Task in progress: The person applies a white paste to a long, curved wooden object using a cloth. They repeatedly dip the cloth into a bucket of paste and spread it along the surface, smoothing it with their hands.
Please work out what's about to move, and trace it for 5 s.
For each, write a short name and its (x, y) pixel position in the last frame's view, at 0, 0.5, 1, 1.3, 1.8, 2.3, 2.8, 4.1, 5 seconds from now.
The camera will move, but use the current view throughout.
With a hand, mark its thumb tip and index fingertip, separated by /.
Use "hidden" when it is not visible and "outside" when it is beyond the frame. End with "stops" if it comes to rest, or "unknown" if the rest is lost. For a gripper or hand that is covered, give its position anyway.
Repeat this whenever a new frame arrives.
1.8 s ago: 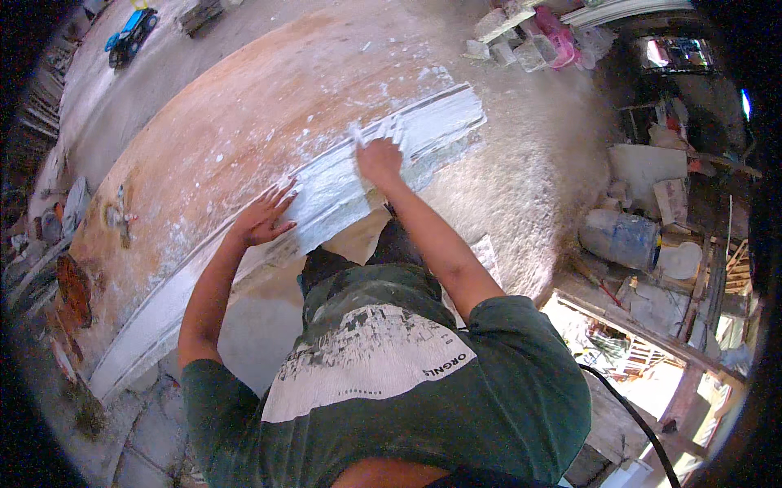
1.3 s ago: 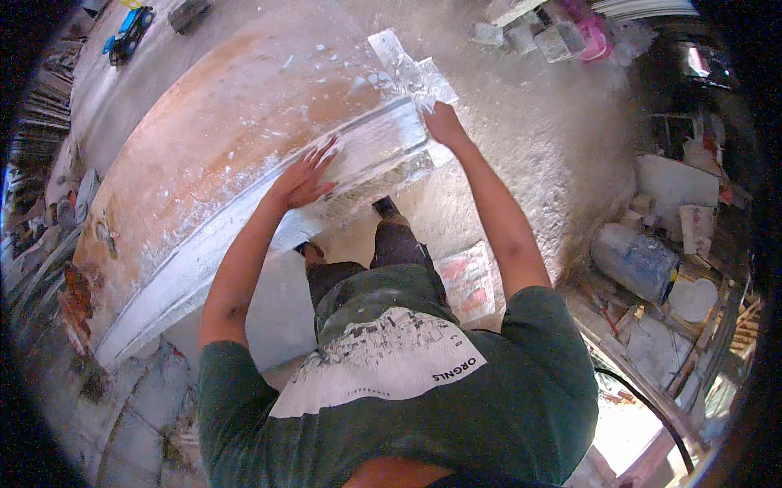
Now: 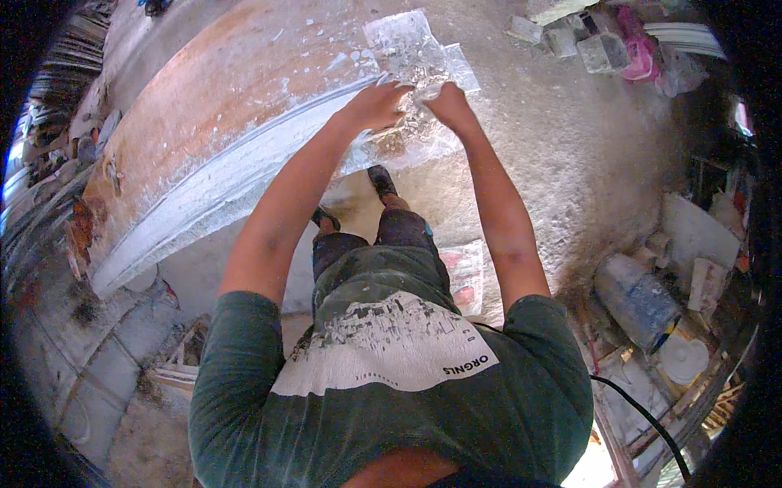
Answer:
left hand: (405, 116)/(411, 87) (362, 80)/(359, 69) (290, 147)/(287, 134) (251, 169)/(250, 156) (253, 171)/(252, 157) (255, 165)/(256, 150) (283, 175)/(292, 160) (385, 84)/(383, 75) (225, 202)/(222, 197)
right hand: (419, 103)/(436, 97) (414, 92)/(419, 77) (360, 143)/(379, 131) (314, 158)/(334, 145) (334, 164)/(330, 151) (345, 105)/(346, 92) (299, 174)/(319, 168) (406, 93)/(418, 89) (404, 131)/(409, 118)

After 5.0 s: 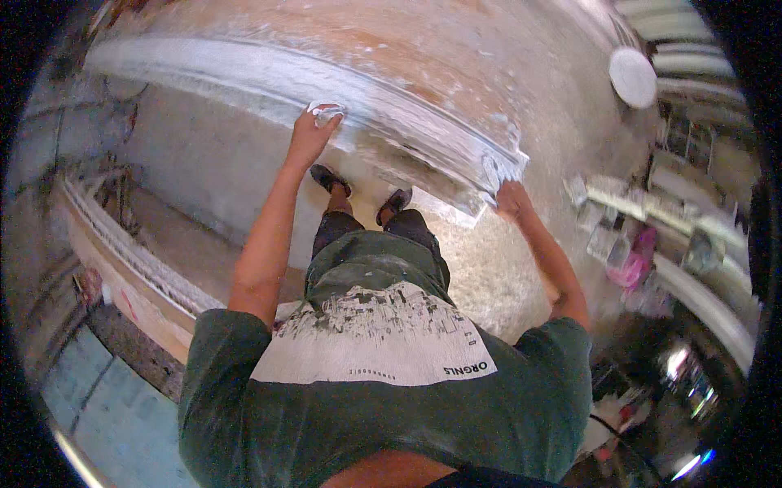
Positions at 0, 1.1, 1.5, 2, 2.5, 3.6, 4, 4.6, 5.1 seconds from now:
left hand: (340, 118)/(337, 109) (155, 107)/(160, 103) (116, 110)/(123, 107) (89, 114)/(94, 110) (82, 117)/(86, 114) (86, 69)/(92, 69) (86, 71)/(90, 63) (95, 65)/(100, 61) (113, 63)/(118, 59)
right hand: (491, 203)/(501, 198) (238, 67)/(248, 58) (173, 64)/(181, 54) (138, 50)/(142, 43) (104, 60)/(109, 54) (99, 64)/(102, 59) (116, 54)/(121, 51) (118, 38)/(121, 39) (130, 44)/(134, 51)

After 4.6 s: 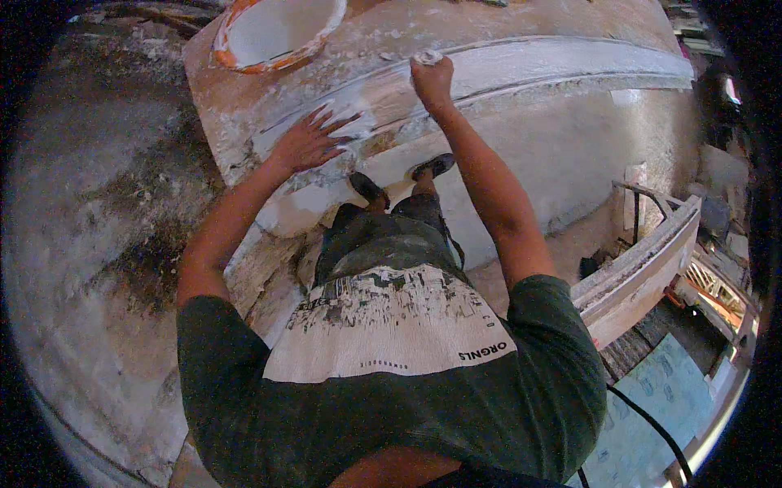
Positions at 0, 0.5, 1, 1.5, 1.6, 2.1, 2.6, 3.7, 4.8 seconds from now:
left hand: (339, 151)/(349, 138) (477, 96)/(487, 84) (300, 165)/(299, 137) (341, 143)/(348, 105) (363, 133)/(371, 93) (515, 82)/(518, 57) (455, 118)/(464, 106) (604, 76)/(601, 69) (653, 76)/(652, 72)
right hand: (406, 61)/(412, 63) (490, 55)/(506, 65) (372, 134)/(389, 127) (417, 66)/(436, 76) (468, 51)/(481, 63) (582, 58)/(584, 62) (533, 79)/(540, 89) (611, 67)/(608, 77) (652, 66)/(652, 75)

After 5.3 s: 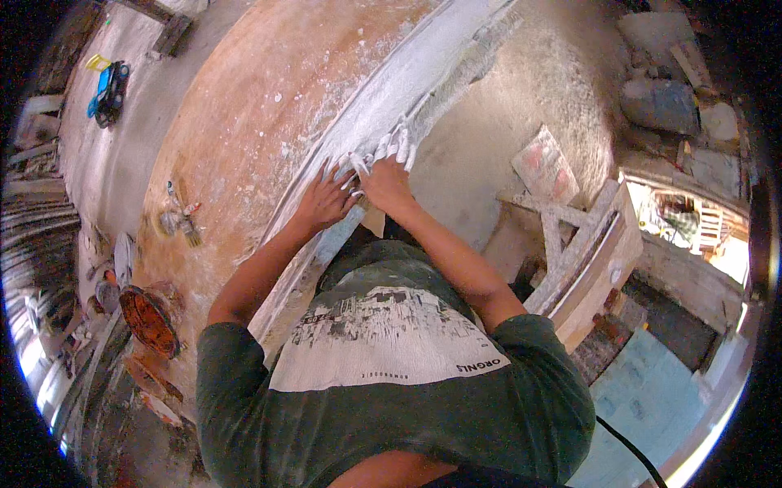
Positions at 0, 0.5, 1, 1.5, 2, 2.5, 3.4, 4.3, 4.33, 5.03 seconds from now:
left hand: (355, 197)/(358, 180) (417, 111)/(410, 86) (288, 302)/(278, 278) (280, 297)/(267, 268) (344, 206)/(339, 173) (316, 238)/(306, 208) (397, 94)/(361, 82) (311, 373)/(300, 356) (308, 378)/(297, 361) (257, 436)/(250, 423)
right hand: (359, 170)/(382, 167) (413, 76)/(430, 76) (303, 253)/(323, 231) (285, 220)/(306, 205) (386, 87)/(406, 87) (349, 117)/(374, 108) (439, 51)/(444, 36) (277, 268)/(267, 254) (273, 276)/(263, 262) (235, 374)/(229, 367)

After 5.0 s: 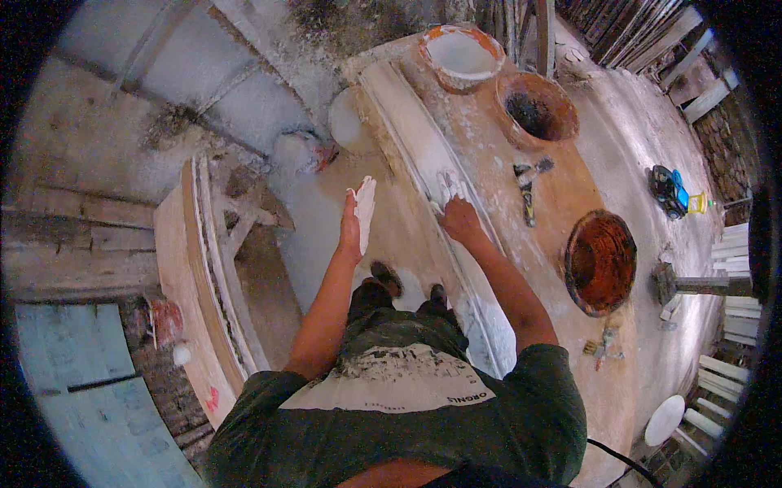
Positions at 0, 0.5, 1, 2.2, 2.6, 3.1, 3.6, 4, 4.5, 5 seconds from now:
orange bucket of white paste: (462, 57) (462, 57) (462, 57) (462, 57) (462, 57) (468, 64) (438, 59) (440, 59) (436, 48) (434, 51)
left hand: (351, 192)/(369, 185) (308, 120)/(328, 122) (303, 87)/(321, 95) (359, 26)/(381, 39) (407, 39)/(417, 54) (441, 64)/(442, 68) (405, 60)/(405, 63) (412, 63)/(414, 62) (414, 59)/(420, 57) (405, 61)/(414, 54)
right hand: (439, 216)/(451, 212) (394, 111)/(405, 108) (376, 96)/(387, 96) (404, 82)/(408, 88) (406, 96)/(414, 91) (438, 92)/(452, 89) (473, 88)/(479, 93) (443, 99)/(447, 112) (434, 114)/(439, 119) (425, 87)/(430, 88)

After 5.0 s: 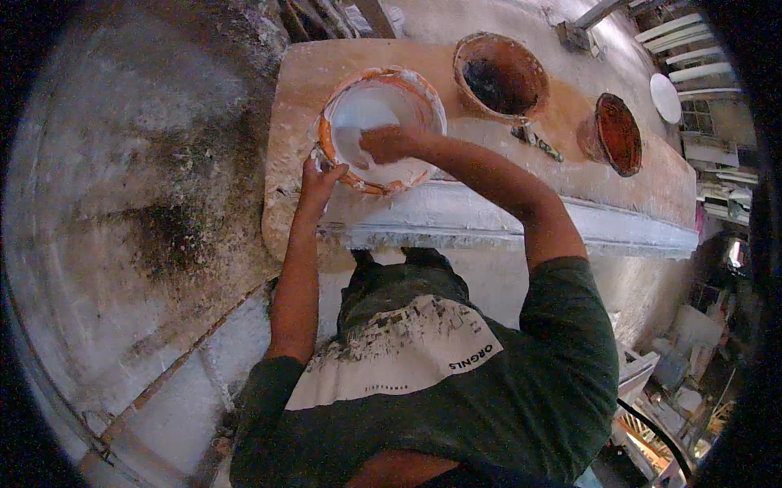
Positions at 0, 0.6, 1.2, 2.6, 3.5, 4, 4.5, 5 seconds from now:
orange bucket of white paste: (382, 131) (381, 124) (382, 106) hidden hidden (435, 151) stops
flat white plastic scraper: hidden hidden hidden (639, 413) (633, 392) (656, 348) (682, 269) (625, 374)
left hand: (347, 166)/(332, 146) (338, 161)/(320, 154) (320, 137)/(321, 132) (628, 289)/(624, 291) (666, 294)/(663, 294) (669, 303)/(665, 301) (643, 296)/(639, 288) (566, 348)/(548, 345)
right hand: (374, 158)/(373, 152) (350, 141)/(359, 138) (351, 115)/(359, 109) (564, 396)/(565, 393) (619, 383)/(616, 385) (652, 356)/(651, 355) (669, 272)/(668, 261) (585, 308)/(579, 291)

